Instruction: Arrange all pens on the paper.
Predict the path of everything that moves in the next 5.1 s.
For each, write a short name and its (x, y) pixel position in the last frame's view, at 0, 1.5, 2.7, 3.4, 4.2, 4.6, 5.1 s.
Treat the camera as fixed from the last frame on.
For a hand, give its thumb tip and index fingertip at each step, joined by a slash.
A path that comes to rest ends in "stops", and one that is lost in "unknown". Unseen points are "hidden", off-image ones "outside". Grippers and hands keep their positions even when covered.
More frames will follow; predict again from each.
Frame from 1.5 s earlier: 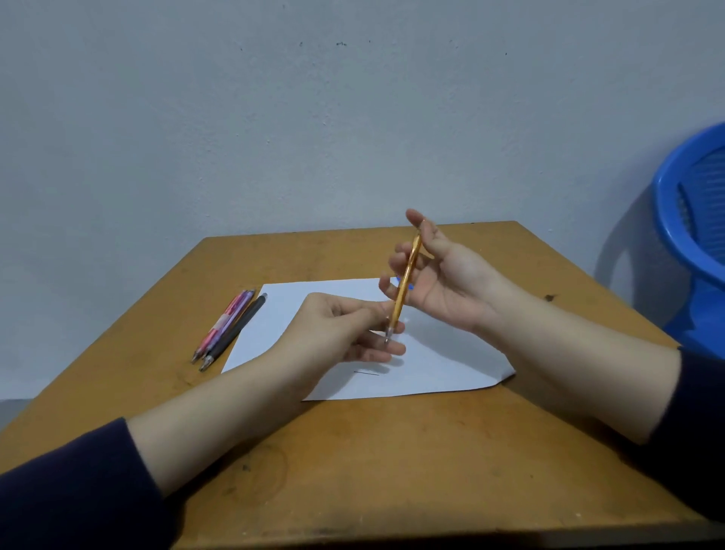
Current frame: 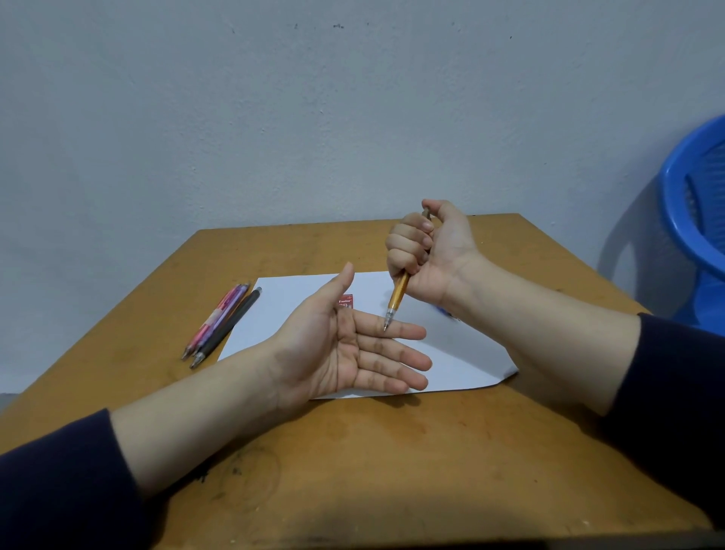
amber mechanical pencil: (403, 279) (374, 248) (400, 281) (411, 293) stops
black mechanical pencil: (227, 327) (227, 327) (227, 327) (242, 303) (258, 278) (266, 323) (314, 311)
left hand: (361, 262)/(430, 345) (367, 292)/(371, 273) (356, 312)/(346, 280) (277, 285)/(278, 268) (249, 284)/(259, 270) (301, 263)/(302, 244) (350, 300)/(352, 277)
right hand: (416, 205)/(432, 232) (373, 241)/(384, 194) (402, 285)/(413, 291) (343, 327)/(335, 291) (342, 330)/(335, 298) (350, 293)/(342, 270) (372, 270)/(362, 255)

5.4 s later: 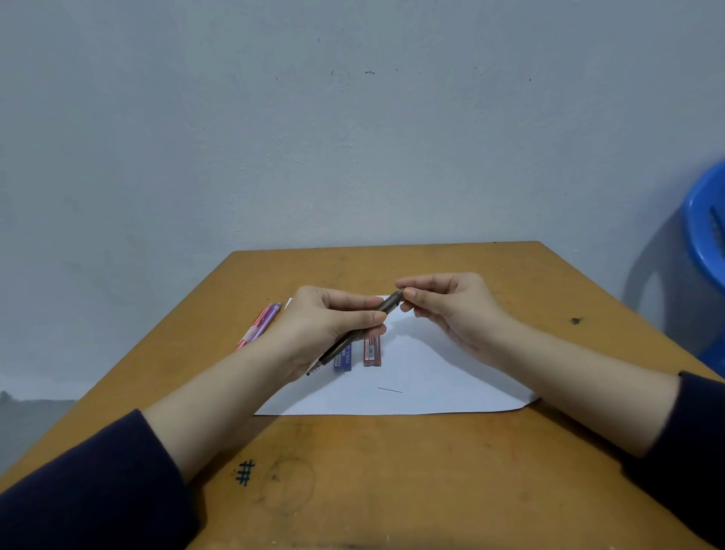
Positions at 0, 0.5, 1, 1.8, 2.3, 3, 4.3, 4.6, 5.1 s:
black mechanical pencil: (355, 333) (356, 329) (359, 330) (349, 327) (357, 334) (353, 331) (360, 328) (371, 331) (411, 336)
small translucent pencil cap: hidden hidden (408, 287) (394, 336) stops
tiny grey pencil eraser: hidden hidden hidden hidden (401, 291) (411, 301) (403, 343) stops
left hand: (380, 322)/(385, 306) (376, 317)/(383, 308) (378, 318)/(383, 305) (369, 306)/(368, 300) (379, 321)/(382, 307) (375, 319)/(377, 308) (379, 310)/(373, 309) (391, 315)/(383, 310) (386, 309)/(385, 292)
right hand: (404, 295)/(398, 286) (405, 291)/(399, 286) (411, 280)/(406, 284) (395, 332)/(388, 324) (403, 287)/(399, 283) (412, 291)/(410, 300) (402, 288)/(395, 282) (398, 290)/(399, 278) (416, 291)/(411, 283)

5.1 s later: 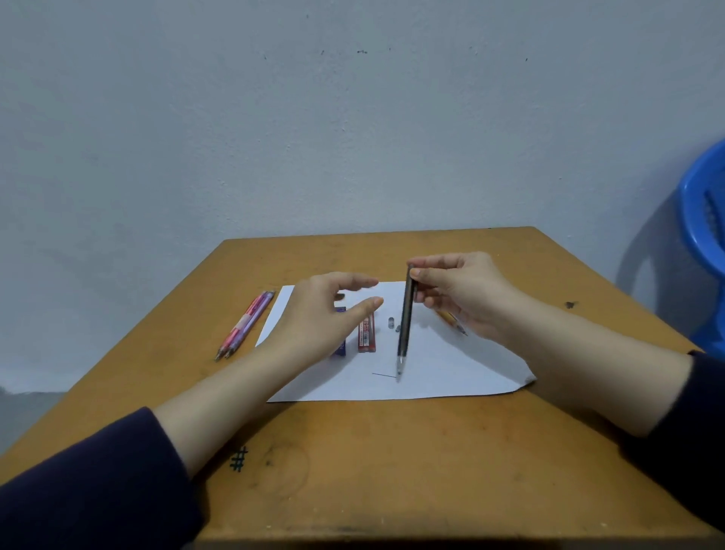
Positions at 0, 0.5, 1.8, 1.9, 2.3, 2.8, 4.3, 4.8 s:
black mechanical pencil: (406, 321) (422, 355) (408, 368) stops
blue pencil lead case: (341, 338) (341, 338) (341, 338) (341, 338) (333, 332) (333, 322) (385, 275) (383, 275)
left hand: (380, 295)/(379, 278) (366, 316)/(356, 287) (333, 367)/(330, 289) (331, 376)/(326, 292) (332, 383)/(324, 297) (332, 382)/(323, 296) (374, 287)/(369, 257) (372, 287)/(371, 249)
right hand: (410, 276)/(406, 269) (411, 314)/(406, 310) (352, 316)/(348, 283) (344, 335)/(339, 291) (322, 346)/(336, 301) (327, 327)/(336, 290) (415, 277)/(412, 248) (417, 278)/(407, 248)

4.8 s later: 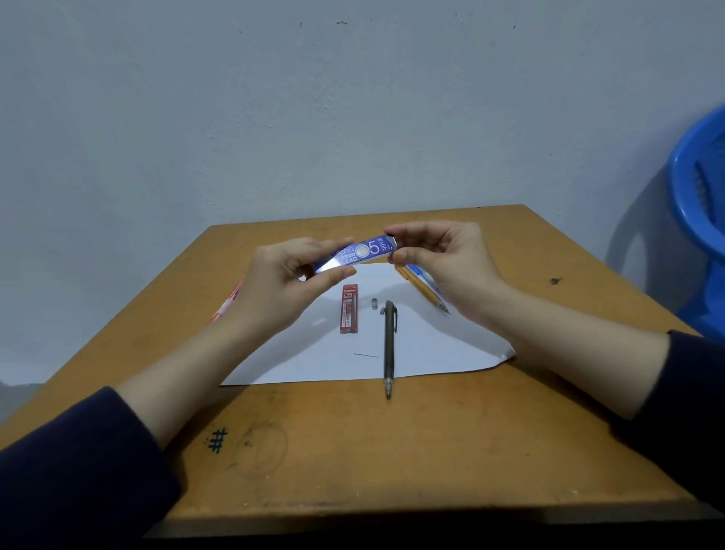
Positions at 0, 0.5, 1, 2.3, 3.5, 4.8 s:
blue pencil lead case: (355, 253) (355, 255) (357, 257) (410, 215) (387, 250) (379, 257)
left hand: (350, 267)/(349, 229) (352, 266)/(353, 234) (351, 269)/(355, 238) (323, 241)/(343, 234) (318, 238)/(371, 257) (318, 237)/(373, 257)
right hand: (397, 257)/(386, 226) (395, 259)/(384, 232) (409, 243)/(387, 230) (405, 215)/(404, 181) (409, 241)/(375, 226) (406, 245)/(384, 243)

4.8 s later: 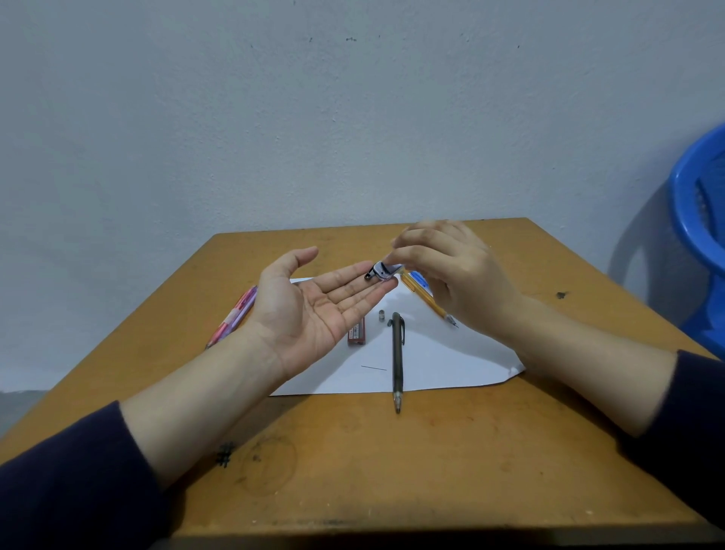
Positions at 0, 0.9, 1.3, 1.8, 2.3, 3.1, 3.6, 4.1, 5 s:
blue pencil lead case: (387, 269) (392, 264) (395, 259) (409, 240) (420, 234) (407, 262) (359, 261) (334, 304) (339, 316)
thin pencil lead: hidden (383, 277) (381, 277) (370, 271) (351, 247) (332, 243) (306, 239) stops
left hand: (329, 249)/(382, 269) (373, 284)/(380, 295) (370, 287)/(373, 295) (356, 270)/(359, 276) (341, 263)/(351, 263) (325, 260)/(334, 257) (300, 252)/(307, 251) stops
right hand: (415, 257)/(393, 255) (411, 253)/(395, 251) (416, 250)/(398, 247) (430, 240)/(412, 230) (430, 245)/(409, 200) (407, 262)/(395, 226) (361, 255)/(361, 223) (330, 296)/(324, 274) (329, 303)/(333, 287)

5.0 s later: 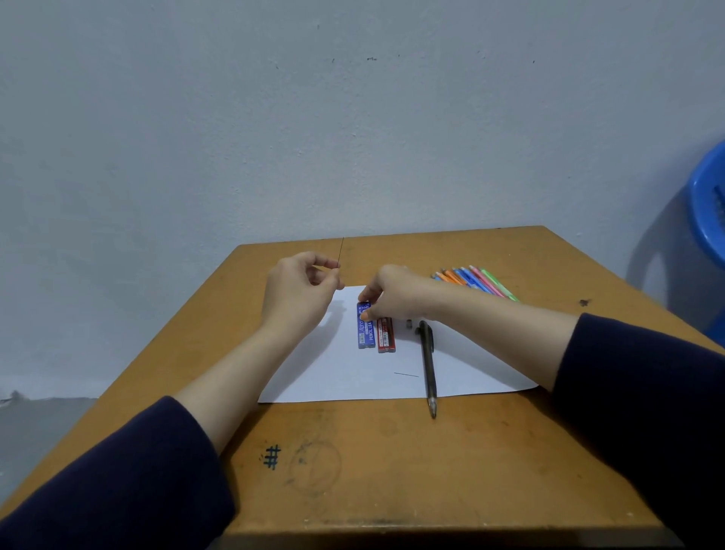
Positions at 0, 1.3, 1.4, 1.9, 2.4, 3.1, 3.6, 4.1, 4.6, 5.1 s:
black mechanical pencil: (428, 367) (452, 361) (450, 357) (448, 291) (439, 271) (430, 277) stops
thin pencil lead: (340, 254) (353, 263) (354, 262) (368, 259) (387, 282) stops
left hand: (332, 268)/(340, 266) (345, 276)/(352, 275) (346, 275)/(353, 275) (356, 272)/(363, 270) (365, 285)/(371, 279) (368, 289)/(372, 283) stops
right hand: (357, 312)/(359, 296) (430, 341)/(457, 335) (428, 333)/(444, 343) (434, 281)/(406, 262) (447, 270)/(417, 251) (446, 277)/(413, 260) stops

